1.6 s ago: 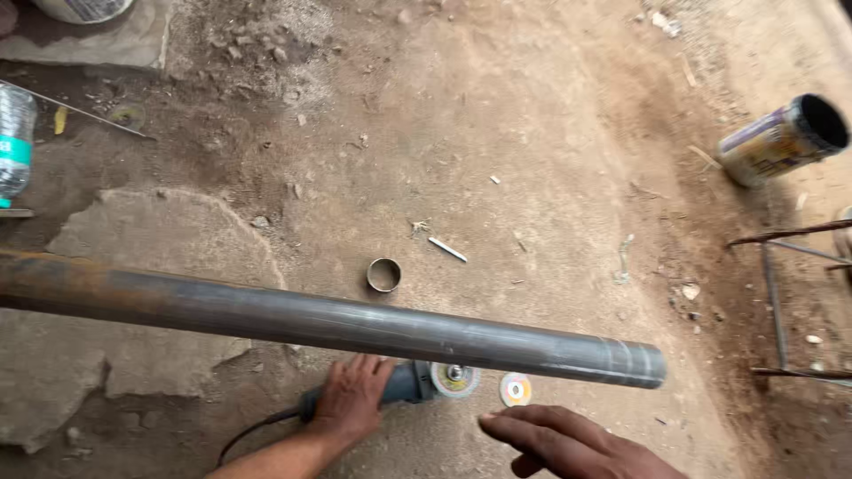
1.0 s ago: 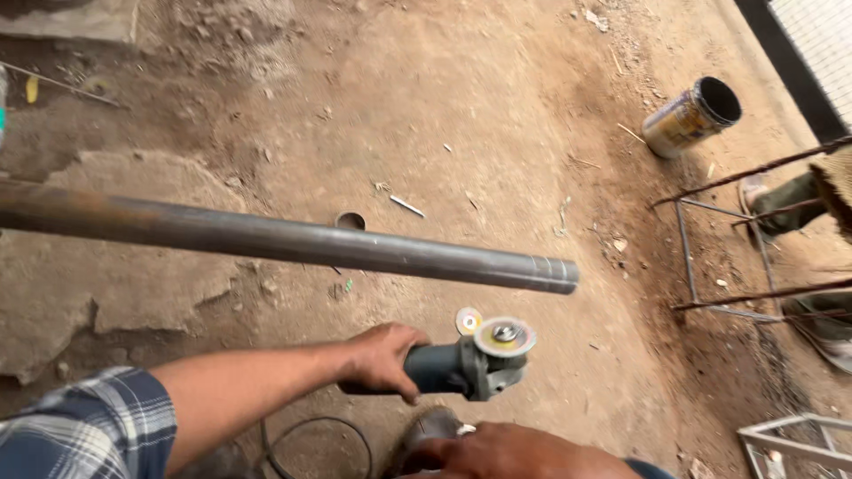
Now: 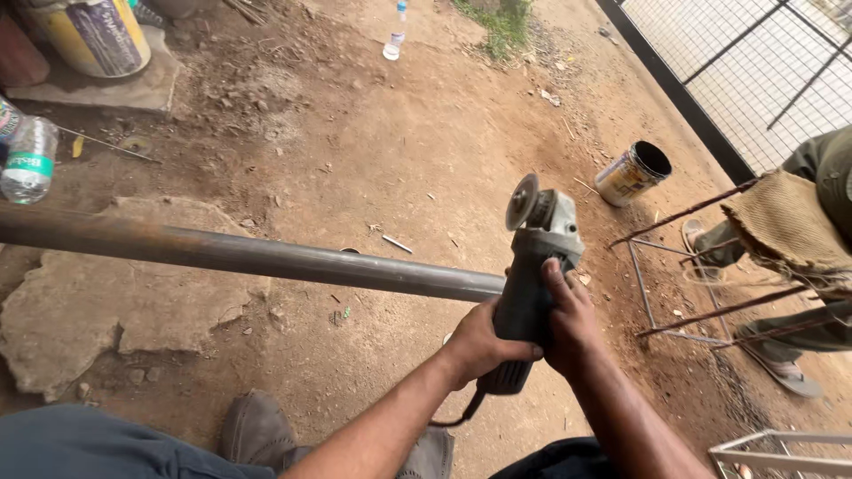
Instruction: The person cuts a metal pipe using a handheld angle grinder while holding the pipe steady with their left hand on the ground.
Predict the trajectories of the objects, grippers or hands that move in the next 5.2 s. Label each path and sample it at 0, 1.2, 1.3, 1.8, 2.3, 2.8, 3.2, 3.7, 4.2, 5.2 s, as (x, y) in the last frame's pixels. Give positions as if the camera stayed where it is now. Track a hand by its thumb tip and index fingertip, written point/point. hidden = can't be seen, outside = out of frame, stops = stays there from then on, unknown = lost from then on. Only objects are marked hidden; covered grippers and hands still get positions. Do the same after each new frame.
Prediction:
corded angle grinder: (530, 282) (570, 276) (577, 299) (557, 384) (548, 362) (555, 391) (553, 412) (551, 426) (551, 439) (553, 447)
long grey metal pipe: (260, 257) (260, 257) (260, 257) (344, 306) (377, 286) (372, 292) (386, 292) (391, 293) (400, 291) (405, 290)
left hand: (543, 352)/(538, 311) (419, 364)/(439, 326) (359, 316)/(380, 285) (329, 342)/(366, 301) (366, 339)/(398, 288) (374, 321)/(396, 279) (376, 299)/(397, 288) (383, 298)/(405, 293) (390, 299)/(413, 294) (398, 299)/(421, 292)
right hand: (557, 257)/(529, 257) (557, 270)/(556, 269) (567, 284)/(567, 280) (540, 377)/(542, 365) (537, 351)/(539, 344) (546, 379)/(554, 372) (541, 396)/(545, 393) (539, 412)/(548, 411) (540, 420)/(555, 422) (542, 426)/(555, 429)

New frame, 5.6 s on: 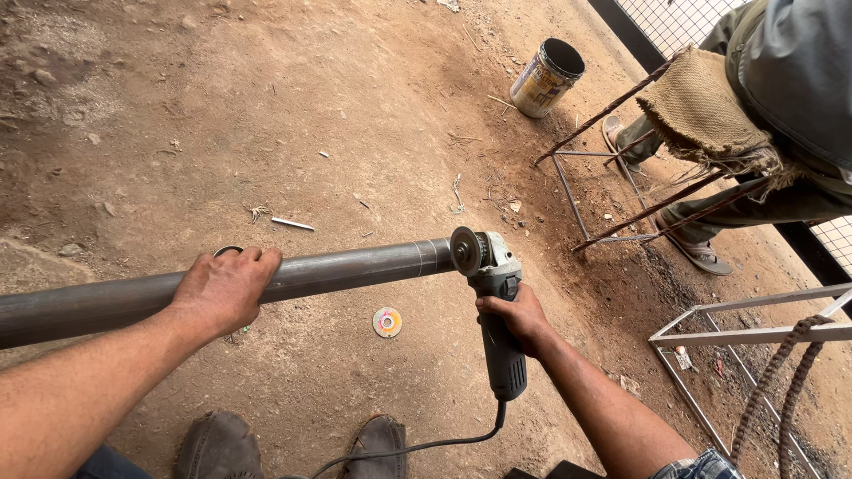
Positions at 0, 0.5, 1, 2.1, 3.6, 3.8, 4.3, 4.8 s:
left hand: (242, 294)/(268, 268) (242, 294)/(270, 265) (242, 293)/(271, 266) (236, 297)/(265, 272) (249, 319)/(270, 280) stops

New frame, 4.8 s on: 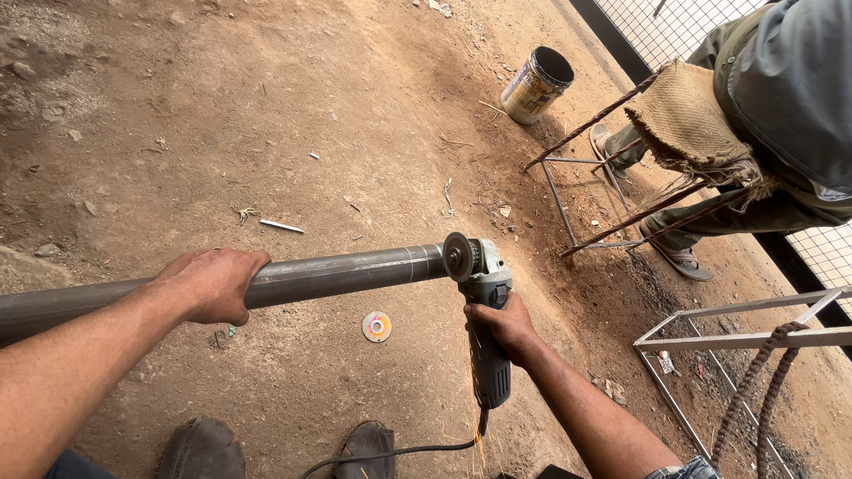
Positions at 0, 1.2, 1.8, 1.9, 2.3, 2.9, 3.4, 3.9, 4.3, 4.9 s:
corded angle grinder: (486, 318) (490, 324) (489, 323) (490, 325) (490, 323) (571, 360) (565, 349) (494, 324) stops
long grey metal pipe: (226, 289) (226, 287) (225, 285) (226, 287) (225, 287) (251, 299) (247, 289) (232, 282) stops
left hand: (237, 318)/(258, 281) (239, 316)/(262, 277) (235, 313)/(262, 275) (237, 314)/(264, 276) (239, 315)/(265, 277) (331, 325)/(353, 282) (331, 312)/(348, 280) (249, 306)/(271, 273) (239, 307)/(263, 275) (240, 308)/(264, 275)
right hand: (467, 311)/(477, 305) (469, 318)/(476, 311) (469, 319)/(477, 313) (468, 319)/(476, 312) (469, 320)/(478, 313) (551, 349)/(554, 343) (549, 339)/(551, 333) (475, 316)/(481, 315) stops

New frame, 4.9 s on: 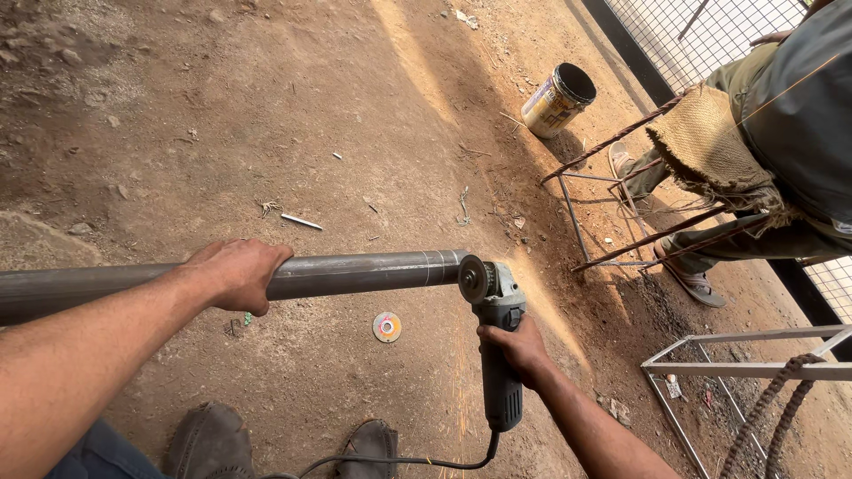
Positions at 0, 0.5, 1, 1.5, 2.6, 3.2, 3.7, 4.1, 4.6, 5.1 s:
corded angle grinder: (499, 341) (500, 338) (503, 322) (508, 330) (503, 328) (501, 325) (502, 330) stops
left hand: (255, 305)/(280, 274) (254, 306)/(280, 274) (252, 288)/(296, 246) (254, 293)/(287, 269) (257, 301)/(288, 272) stops
right hand: (480, 331)/(487, 329) (481, 332)/(489, 327) (489, 316)/(495, 309) (489, 315)/(491, 312) (483, 320)/(491, 315) (482, 318)/(490, 315) (482, 323)/(490, 321) stops

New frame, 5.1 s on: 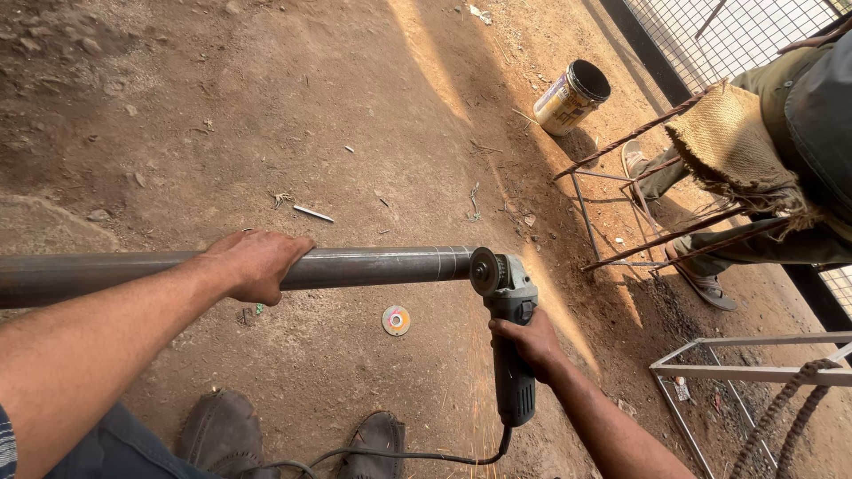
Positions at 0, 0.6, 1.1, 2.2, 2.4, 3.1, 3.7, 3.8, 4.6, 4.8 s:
right hand: (493, 327)/(499, 323) (491, 328)/(498, 323) (492, 326)/(503, 318) (495, 317)/(503, 310) (491, 312)/(501, 306) (489, 313)/(500, 306) (491, 315)/(501, 308) stops

